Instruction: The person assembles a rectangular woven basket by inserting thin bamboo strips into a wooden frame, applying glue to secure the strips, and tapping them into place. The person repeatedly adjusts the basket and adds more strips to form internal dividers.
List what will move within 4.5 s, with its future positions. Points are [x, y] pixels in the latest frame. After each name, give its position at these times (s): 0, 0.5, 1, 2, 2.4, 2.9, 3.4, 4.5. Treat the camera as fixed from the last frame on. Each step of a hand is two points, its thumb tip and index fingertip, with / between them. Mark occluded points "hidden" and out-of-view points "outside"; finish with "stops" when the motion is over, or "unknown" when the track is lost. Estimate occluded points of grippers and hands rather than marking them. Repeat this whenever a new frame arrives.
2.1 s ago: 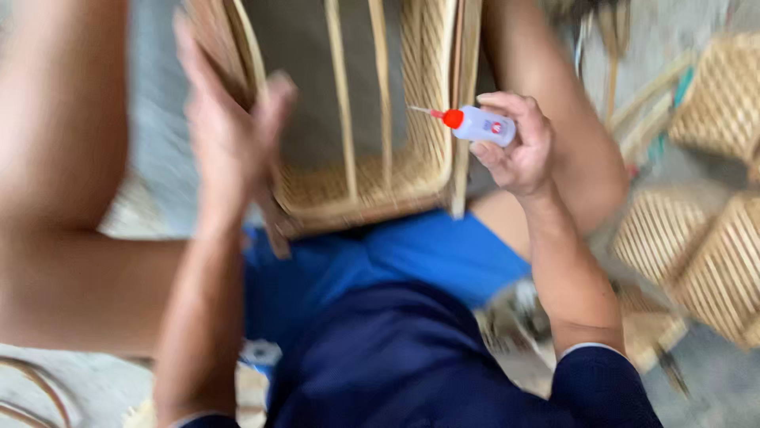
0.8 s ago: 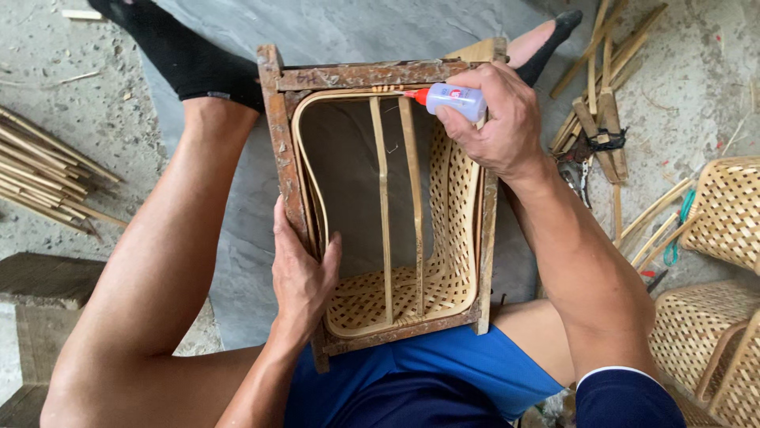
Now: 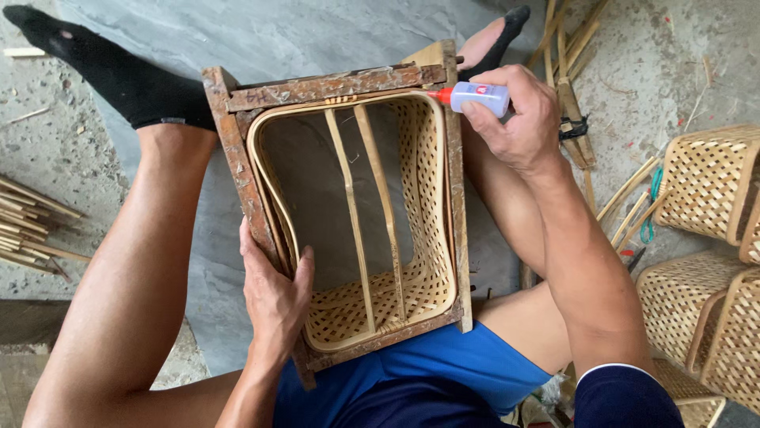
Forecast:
woven basket in wooden frame: [350, 216] [331, 218] [330, 211] [354, 187] [349, 171] [340, 245] [353, 236] [356, 256]
glue bottle with red nozzle: [476, 99] [681, 228] [594, 308] stops
left hand: [306, 252]/[243, 215] [286, 263]/[239, 238] [239, 262]/[230, 234] unknown
right hand: [466, 102]/[481, 84] [659, 242]/[676, 215] [590, 295]/[604, 292] [390, 321]/[375, 313] [456, 233]/[453, 211] [473, 255]/[475, 235] [404, 345]/[383, 296] [403, 339]/[381, 314]

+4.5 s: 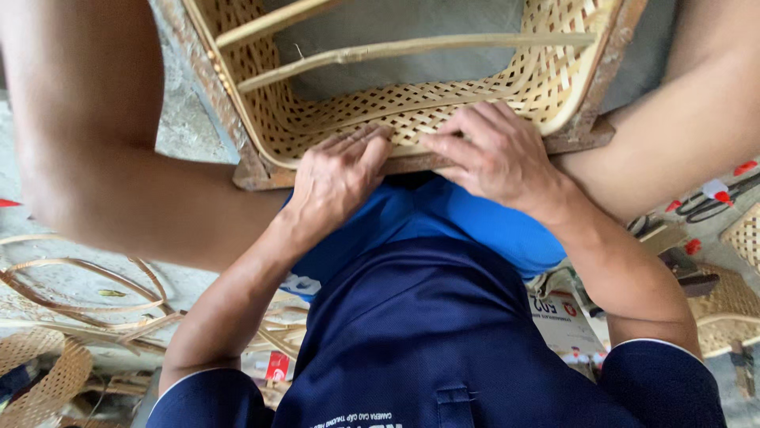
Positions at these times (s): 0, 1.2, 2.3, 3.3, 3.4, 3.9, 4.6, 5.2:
woven basket in wooden frame: [404, 42] [368, 5] [408, 26] [408, 31] [406, 30] [359, 45] [323, 11] outside
long-handled knife with black blade: hidden hidden [564, 203] [589, 258] [565, 269] [608, 216] [561, 248] hidden
thin bamboo strip: hidden hidden hidden hidden hidden outside outside [695, 68]
left hand: [380, 165]/[383, 142] [374, 147]/[363, 126] [409, 153]/[403, 127] [402, 173]/[402, 133] [400, 171]/[400, 135] [370, 185]/[373, 153] [355, 171]/[359, 136] [395, 161]/[387, 135]
right hand: [445, 174]/[423, 135] [716, 72]/[694, 75] [553, 212]/[527, 187] [655, 199]/[660, 184] [642, 193]/[633, 179] [619, 193]/[629, 182] outside outside

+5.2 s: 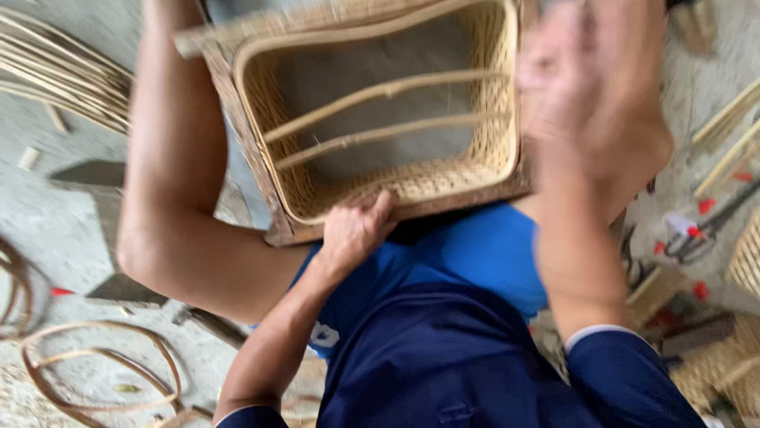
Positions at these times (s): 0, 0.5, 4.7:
woven basket in wooden frame: [380, 107] [383, 128] [379, 131]
thin bamboo strip: [604, 125] [410, 154] hidden
left hand: [395, 227]/[386, 205] [399, 233]/[393, 208] [410, 80]/[395, 21]
right hand: [574, 18]/[562, 48] [424, 76]/[410, 79] outside

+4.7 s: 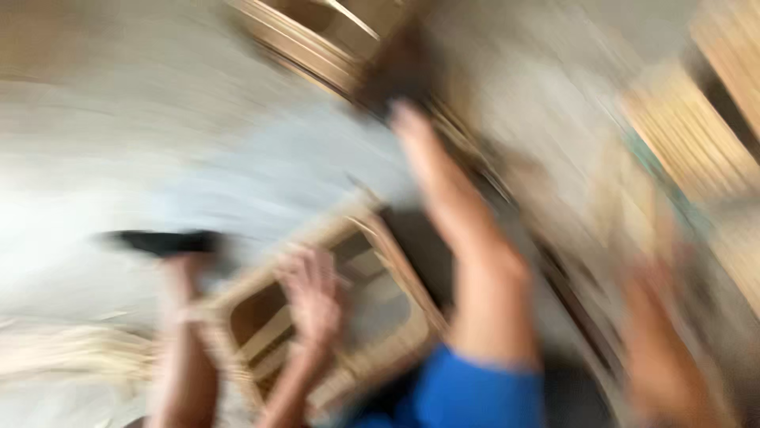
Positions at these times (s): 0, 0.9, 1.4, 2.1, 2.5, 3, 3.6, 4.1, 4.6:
woven basket in wooden frame: [327, 315] [328, 292] [332, 293] [331, 298] [327, 296] [303, 311] [319, 308] [314, 312] [310, 305]
thin bamboo strip: hidden [376, 260] [295, 342] [312, 344] [300, 309] [260, 337] [276, 321] stops
thin bamboo strip: hidden hidden hidden hidden hidden hidden [634, 164] [555, 151] [396, 253]
left hand: [339, 274]/[315, 246] [334, 398]/[320, 379] [329, 418]/[311, 391] [335, 411]/[317, 389] [333, 407]/[316, 389] [316, 396]/[309, 385] [308, 372]/[306, 371] [323, 305]/[320, 290] [411, 326]/[407, 320]
right hand: [490, 82]/[466, 67] [402, 201]/[391, 173] [283, 284]/[278, 282] [286, 288]/[293, 291] [286, 288]/[279, 269] [341, 307]/[334, 287] [535, 125]/[553, 118] [564, 166]/[559, 156] [387, 215]/[383, 211]

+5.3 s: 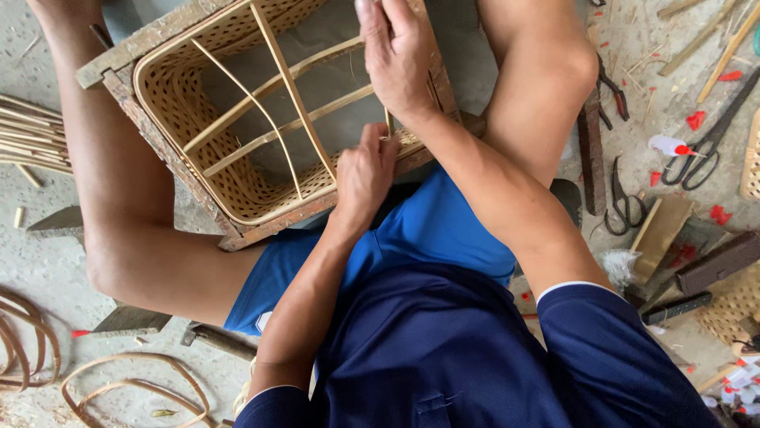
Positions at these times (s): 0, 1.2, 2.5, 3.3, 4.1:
woven basket in wooden frame: [279, 101] [305, 75] [275, 101] [283, 74] [270, 45]
flat dark wooden stick: [591, 152] [591, 152] [627, 161] [396, 216] [268, 219]
thin bamboo strip: [292, 92] [292, 92] [291, 90] [283, 69] [261, 48]
thin bamboo strip: [264, 113] [264, 113] [258, 104] [273, 86] [265, 49]
thin bamboo strip: [382, 71] [365, 28] [370, 53] [347, 22] [324, 8]
left hand: [396, 139]/[385, 136] [399, 112]/[393, 121] [195, 171]/[198, 150] [216, 160]/[178, 111] [228, 140]/[168, 88]
right hand: [363, 1]/[358, 7] outside [676, 105]/[687, 95] [356, 211]/[362, 161] [248, 230]/[227, 205]

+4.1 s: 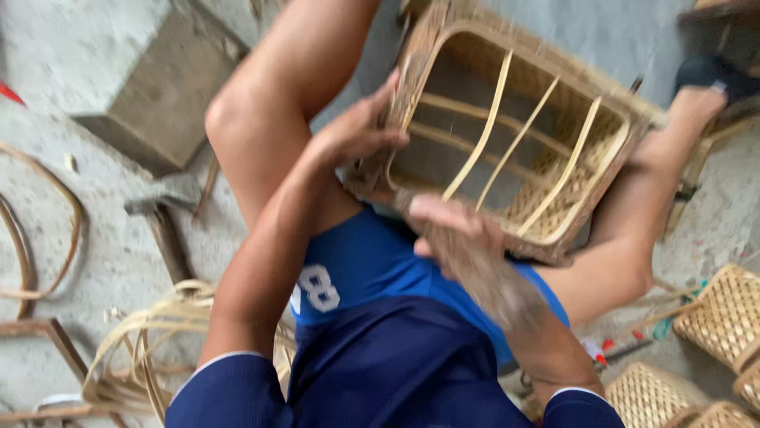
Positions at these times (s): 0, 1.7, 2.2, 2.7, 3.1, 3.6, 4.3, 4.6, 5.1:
woven basket in wooden frame: [511, 137] [463, 152] [502, 187] [549, 213] [498, 158] [515, 156] [516, 152] [511, 164] [499, 169]
glue bottle with red nozzle: [594, 369] [594, 369] [594, 369] [607, 371] [582, 265] [466, 223] [474, 228] [499, 248] [533, 268]
flat dark wooden stick: [475, 262] [656, 172] [563, 311] [531, 322] hidden hidden hidden hidden hidden
thin bamboo strip: [518, 140] [464, 158] [480, 170] [498, 182] [482, 153] [518, 157] [520, 156] [510, 169] [502, 176]
thin bamboo strip: [489, 125] [434, 146] [466, 164] [475, 165] [453, 140] [486, 153] [489, 154] [481, 162] [473, 167]
thin bamboo strip: [572, 164] [538, 188] [541, 206] [578, 224] [552, 180] [575, 174] [576, 172] [575, 186] [570, 203]
left hand: [406, 143]/[399, 69] [369, 154]/[373, 116] [626, 268]/[660, 248] [589, 230]/[605, 196] [378, 120]/[382, 97] [407, 138]/[396, 103] [405, 135]/[397, 101] [403, 140]/[401, 108] [406, 143]/[409, 115]
right hand: [417, 240]/[423, 212] [691, 180]/[694, 188] [576, 320]/[563, 320] [615, 363]/[618, 354] [553, 263]/[575, 256] [446, 235]/[464, 213] [460, 239]/[477, 222] [482, 257]/[498, 242] [511, 274]/[528, 262]

